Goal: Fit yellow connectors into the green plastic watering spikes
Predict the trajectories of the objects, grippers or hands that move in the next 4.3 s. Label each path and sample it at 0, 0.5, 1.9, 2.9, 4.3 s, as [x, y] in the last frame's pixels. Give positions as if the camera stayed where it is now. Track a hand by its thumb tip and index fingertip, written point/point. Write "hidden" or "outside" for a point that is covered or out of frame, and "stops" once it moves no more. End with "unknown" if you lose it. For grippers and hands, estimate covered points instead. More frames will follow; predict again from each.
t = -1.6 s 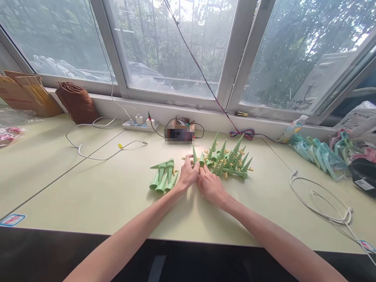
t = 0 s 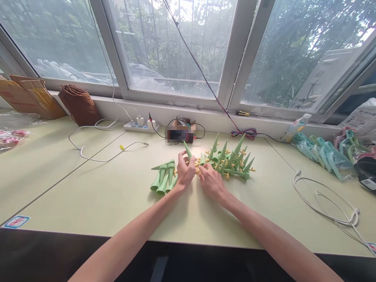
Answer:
green plastic watering spike: [188, 151] [188, 150] [210, 159] [214, 165] [216, 168]
left hand: [195, 156]/[191, 153] [195, 155]/[190, 152] [213, 168]/[211, 165] [215, 174]/[215, 168] [217, 178]/[218, 170]
right hand: [202, 174]/[198, 172] [199, 177]/[194, 176] [222, 173]/[223, 174] [221, 173]/[222, 173] [225, 170]/[223, 175]

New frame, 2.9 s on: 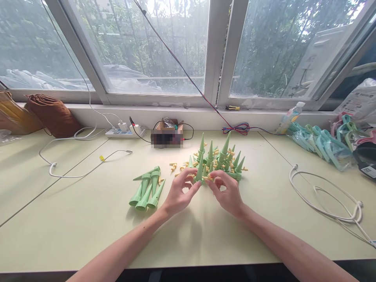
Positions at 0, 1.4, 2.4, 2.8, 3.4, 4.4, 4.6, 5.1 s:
green plastic watering spike: [200, 172] [202, 174] [206, 180] [205, 186] [206, 191] [205, 187] stops
left hand: [201, 182]/[201, 174] [204, 186]/[204, 177] [199, 181]/[202, 174] [200, 177]/[200, 177] [204, 187]/[202, 180] [199, 189]/[208, 184] [199, 189]/[207, 184] [198, 177]/[199, 194]
right hand: [208, 180]/[210, 180] [212, 177]/[211, 182] [214, 174]/[214, 180] [214, 178]/[213, 184] [211, 180]/[211, 185] [210, 179]/[211, 186] [210, 178]/[211, 186] [215, 178]/[214, 185]

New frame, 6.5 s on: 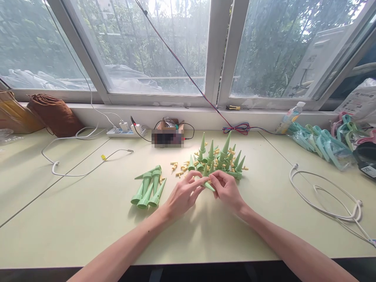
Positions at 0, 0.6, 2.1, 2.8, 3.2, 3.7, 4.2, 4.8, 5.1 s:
left hand: [202, 187]/[210, 180] [206, 182]/[201, 194] [199, 180]/[199, 180] [207, 188]/[199, 194] [203, 190]/[211, 184] [207, 184]/[203, 185] [207, 183]/[203, 198] [208, 191]/[202, 188] [208, 190]/[203, 186]

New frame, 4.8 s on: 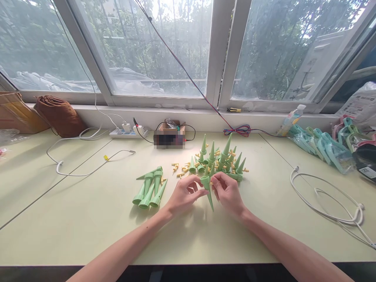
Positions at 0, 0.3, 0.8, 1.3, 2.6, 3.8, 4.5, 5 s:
left hand: [209, 192]/[203, 189] [209, 191]/[204, 187] [205, 190]/[209, 185] [201, 188]/[207, 188] [208, 194]/[200, 198] [208, 184]/[206, 197] [210, 194]/[208, 185] [203, 189]/[211, 183]

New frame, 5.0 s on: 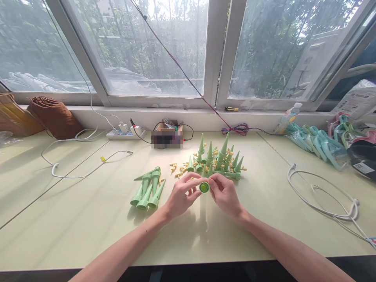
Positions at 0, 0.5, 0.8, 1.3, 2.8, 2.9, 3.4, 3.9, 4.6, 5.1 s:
left hand: [202, 188]/[209, 183] [198, 186]/[207, 180] [200, 176]/[198, 187] [204, 184]/[202, 195] [204, 188]/[203, 178] [205, 188]/[202, 187] [205, 185]/[206, 200] [211, 195]/[201, 195] [205, 191]/[209, 185] [199, 186]/[207, 183]

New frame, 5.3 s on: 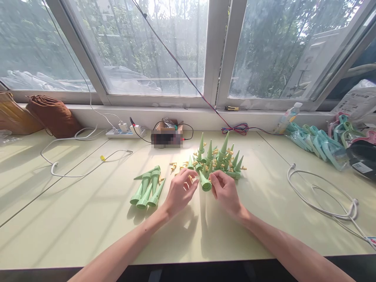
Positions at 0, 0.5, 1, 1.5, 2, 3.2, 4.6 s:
small yellow connector: [210, 180] [208, 185] [207, 186] [208, 183] [210, 181] hidden [207, 188]
left hand: [199, 179]/[199, 179] [209, 191]/[200, 197] [205, 194]/[204, 194] [200, 188]/[204, 181] [208, 191]/[208, 197] [206, 194]/[206, 183] [207, 188]/[204, 194]

